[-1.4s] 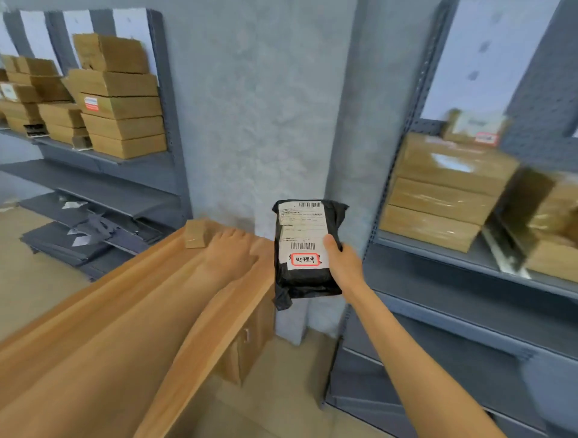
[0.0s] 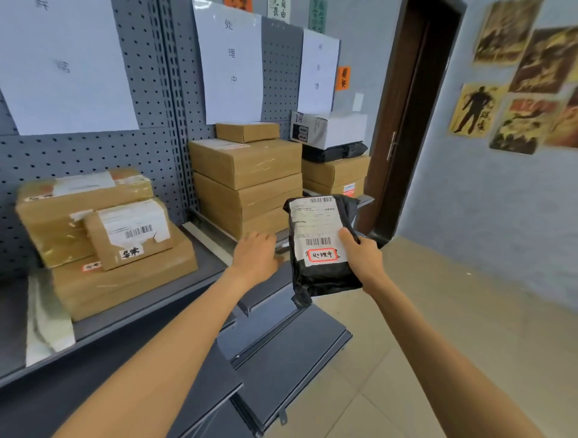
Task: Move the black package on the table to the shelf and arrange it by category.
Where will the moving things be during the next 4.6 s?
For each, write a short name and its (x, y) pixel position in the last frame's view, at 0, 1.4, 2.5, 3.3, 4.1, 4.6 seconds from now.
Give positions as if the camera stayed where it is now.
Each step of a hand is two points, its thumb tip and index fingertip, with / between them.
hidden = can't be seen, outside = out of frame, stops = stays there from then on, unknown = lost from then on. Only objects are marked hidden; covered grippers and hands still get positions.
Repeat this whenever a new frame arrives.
black plastic package with white label: (323, 246) (333, 190) (288, 197) (292, 198) (315, 186) (315, 186)
left hand: (283, 253)/(273, 243) (309, 141)/(299, 131) (295, 141)/(291, 146) (295, 139)/(288, 146) (294, 183)/(284, 175) (300, 334)/(271, 322)
right hand: (339, 230)/(336, 245) (346, 173)/(347, 184) (290, 174)/(291, 183) (293, 179)/(297, 183) (326, 181)/(320, 175) (325, 255)/(307, 240)

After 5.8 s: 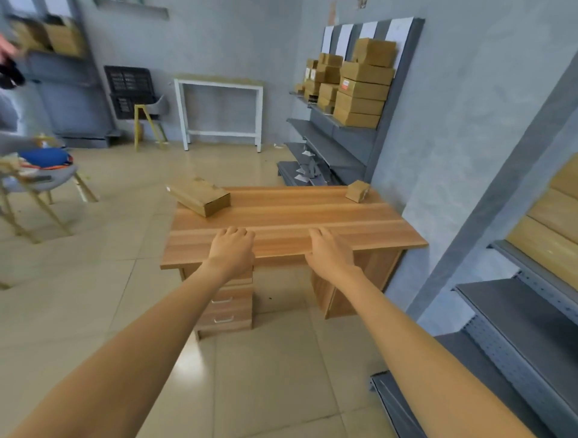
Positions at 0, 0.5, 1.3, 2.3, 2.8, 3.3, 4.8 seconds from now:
long flat cardboard box: (200, 196) (200, 196) (200, 196) (201, 192) (206, 165) (214, 145) (233, 92)
left hand: (251, 247)/(251, 233) (220, 209)/(215, 199) (194, 195)/(189, 191) (213, 205)/(202, 205) (193, 151)/(193, 165) (190, 112)/(192, 129) (204, 90)/(194, 102)
right hand: (313, 247)/(311, 229) (275, 204)/(271, 192) (231, 189)/(230, 184) (223, 194)/(227, 194) (218, 154)/(223, 151) (223, 123)/(224, 115) (250, 90)/(247, 91)

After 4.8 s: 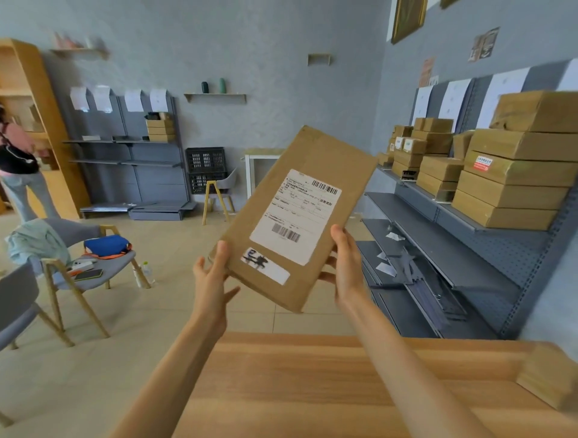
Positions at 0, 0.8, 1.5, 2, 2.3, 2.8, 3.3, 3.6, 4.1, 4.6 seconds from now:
long flat cardboard box: (294, 218) (417, 223) hidden hidden hidden hidden hidden hidden hidden hidden
left hand: (227, 242)/(214, 250) (364, 239)/(365, 234) unknown
right hand: (331, 227)/(324, 225) (479, 253)/(445, 257) unknown

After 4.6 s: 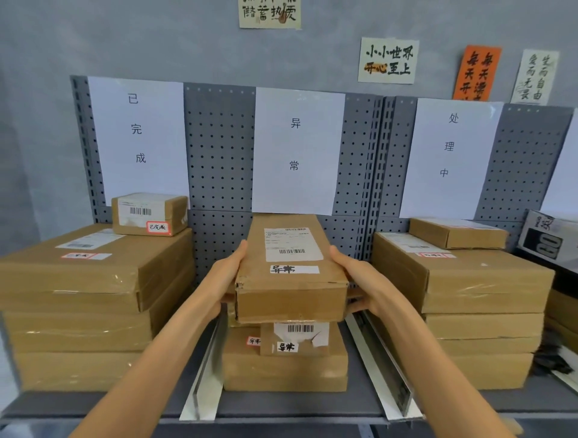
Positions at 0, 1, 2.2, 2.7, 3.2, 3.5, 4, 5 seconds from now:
long flat cardboard box: (290, 266) (301, 258) stops
left hand: (247, 239)/(260, 261) (106, 309)/(118, 288) unknown
right hand: (327, 247)/(323, 269) (198, 283)/(210, 255) outside outside outside outside outside outside

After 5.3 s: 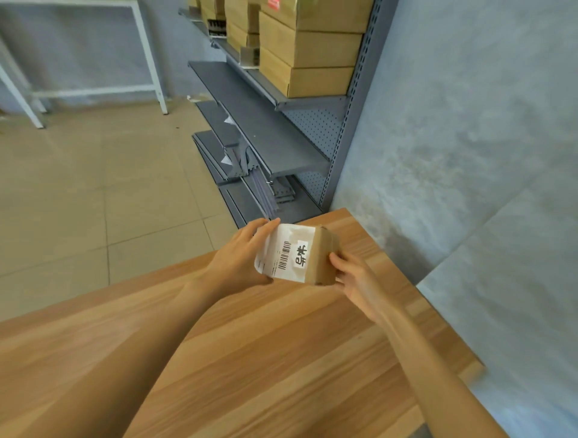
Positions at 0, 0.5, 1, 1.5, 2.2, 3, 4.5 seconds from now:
small cardboard box with white label: (297, 254) (305, 264) (346, 231) (488, 281) outside hidden hidden
left hand: (275, 281)/(276, 217) (276, 250)/(318, 215) (351, 228)/(335, 196) (462, 246)/(441, 245) outside unknown
right hand: (326, 255)/(317, 248) (304, 253)/(305, 244) (373, 233)/(355, 235) (556, 287)/(507, 295) unknown

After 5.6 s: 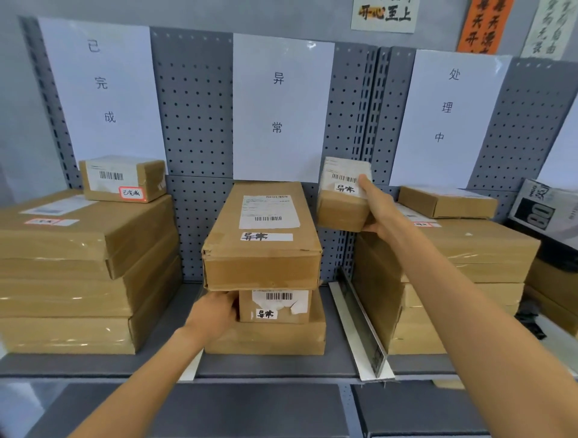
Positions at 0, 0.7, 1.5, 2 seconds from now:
small cardboard box with white label: (343, 193) (298, 163) (284, 182) (283, 183)
left hand: (231, 300)/(235, 299) (234, 299)/(229, 309) (236, 324)/(238, 297) (239, 320)/(237, 300)
right hand: (359, 177)/(354, 192) (307, 141)/(309, 159) (292, 160)/(302, 172) (289, 151)/(305, 170)

